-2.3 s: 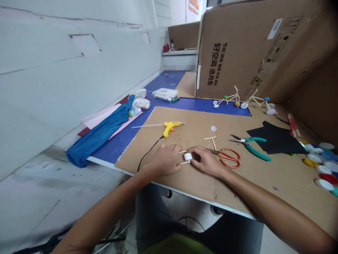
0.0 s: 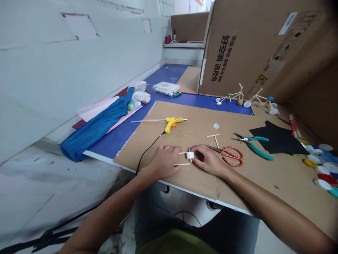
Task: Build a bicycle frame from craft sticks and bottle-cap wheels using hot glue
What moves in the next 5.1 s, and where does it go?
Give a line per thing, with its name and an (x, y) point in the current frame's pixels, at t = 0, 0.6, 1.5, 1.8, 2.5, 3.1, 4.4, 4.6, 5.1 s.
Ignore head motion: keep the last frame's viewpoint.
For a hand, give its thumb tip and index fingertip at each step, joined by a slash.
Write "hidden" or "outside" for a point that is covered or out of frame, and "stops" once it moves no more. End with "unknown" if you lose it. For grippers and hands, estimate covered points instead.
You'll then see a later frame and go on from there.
yellow hot glue gun: (172, 122) (172, 122) (172, 122) (172, 122) (172, 122) hidden (212, 135) (210, 139) (208, 142)
left hand: (178, 165)/(181, 153) (177, 162)/(181, 150) (178, 162)/(181, 151) (178, 163)/(181, 150) (150, 141)/(150, 142) (157, 141)/(159, 142) (184, 167)/(183, 151) (180, 166)/(182, 148) (178, 162)/(180, 150)
right hand: (194, 159)/(190, 154) (195, 159)/(190, 154) (194, 159)/(189, 154) (194, 159)/(189, 154) (197, 150)/(195, 141) (164, 126)/(168, 120) (208, 142)/(208, 144) (205, 145)/(205, 146) (203, 148)/(201, 150)

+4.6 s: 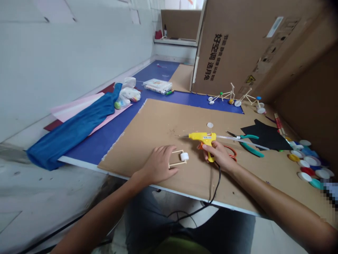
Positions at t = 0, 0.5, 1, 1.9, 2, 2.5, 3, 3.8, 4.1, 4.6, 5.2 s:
yellow hot glue gun: (205, 139) (203, 143) (205, 146) (193, 144) (192, 145) (187, 147) (187, 147) (186, 147) (187, 146) (202, 145) (198, 150)
wooden stick fork frame: (173, 159) (171, 160) (170, 161) (168, 163) (168, 164) (167, 165) (165, 164) (163, 165) (163, 164) (160, 161) (160, 163)
white bottle-cap wheel with axle: (184, 157) (184, 157) (184, 157) (183, 156) (182, 158) (177, 159) (177, 159) (177, 159) (177, 158) (174, 154) (175, 158)
left hand: (175, 168)/(177, 150) (172, 164)/(175, 151) (171, 165)/(174, 153) (167, 168)/(169, 155) (167, 168)/(169, 156) (166, 170)/(168, 158) (168, 168)/(169, 155) (176, 165)/(175, 153) (174, 164)/(175, 153) (171, 159)/(172, 149) (172, 164)/(174, 150)
right hand: (201, 145)/(201, 147) (199, 148)/(196, 150) (199, 151)/(201, 152) (186, 154)/(188, 154) (185, 155)/(189, 157) (180, 157)/(178, 153) (180, 156)/(175, 148) (181, 157)/(176, 146) (181, 155)/(178, 152) (193, 153)/(192, 152) (192, 158)/(195, 160)

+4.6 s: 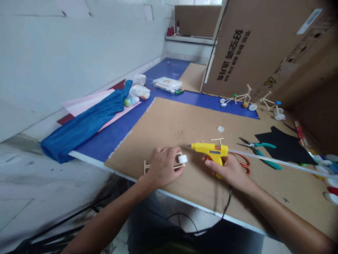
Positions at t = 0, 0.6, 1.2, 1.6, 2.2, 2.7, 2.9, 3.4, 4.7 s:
yellow hot glue gun: (213, 152) (208, 156) (206, 156) stops
right hand: (205, 161)/(203, 159) (203, 166)/(206, 168) (200, 165)/(203, 167) (200, 166)/(202, 167) (199, 165)/(201, 167) (200, 165)/(202, 167) (200, 165)/(204, 169) (200, 165)/(201, 166) (200, 165)/(198, 164)

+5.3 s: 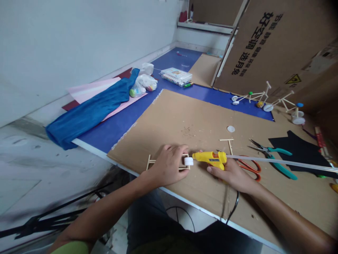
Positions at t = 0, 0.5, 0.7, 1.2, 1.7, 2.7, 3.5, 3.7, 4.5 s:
yellow hot glue gun: (213, 158) (213, 158) (219, 159) (219, 168) (217, 170) stops
right hand: (207, 168)/(202, 162) (207, 167)/(205, 165) (211, 169)/(209, 167) (212, 180)/(207, 175) (211, 182)/(202, 172) stops

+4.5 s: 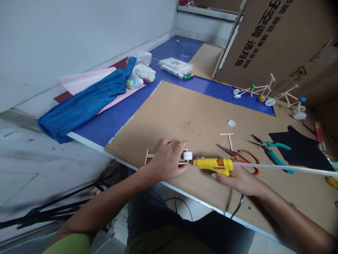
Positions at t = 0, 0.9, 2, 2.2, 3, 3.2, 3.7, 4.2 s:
yellow hot glue gun: (217, 165) (218, 165) (197, 139) (194, 142) stops
wooden stick fork frame: (168, 158) (168, 158) (159, 149) (158, 148) (169, 146) stops
white bottle-cap wheel with axle: (187, 156) (187, 155) (177, 144) (176, 143) (187, 144) stops
left hand: (184, 161)/(189, 146) (184, 161)/(189, 145) (174, 148)/(176, 132) (173, 147)/(175, 132) (184, 149)/(188, 133) stops
right hand: (211, 175)/(202, 166) (214, 175)/(205, 167) (200, 146)/(201, 137) (198, 151)/(200, 141) (190, 144)/(192, 144) stops

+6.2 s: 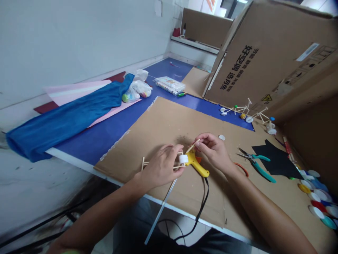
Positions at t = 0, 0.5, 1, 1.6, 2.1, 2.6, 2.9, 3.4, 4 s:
white bottle-cap wheel with axle: (183, 159) (183, 159) (183, 158) (183, 157) (183, 157) (181, 155) (182, 156) (186, 157) (178, 152)
short wooden stick: (193, 146) (209, 141) (218, 149) stops
right hand: (195, 142)/(196, 142) (213, 140)/(215, 140) (224, 154)/(224, 154) (194, 159)/(192, 154) unknown

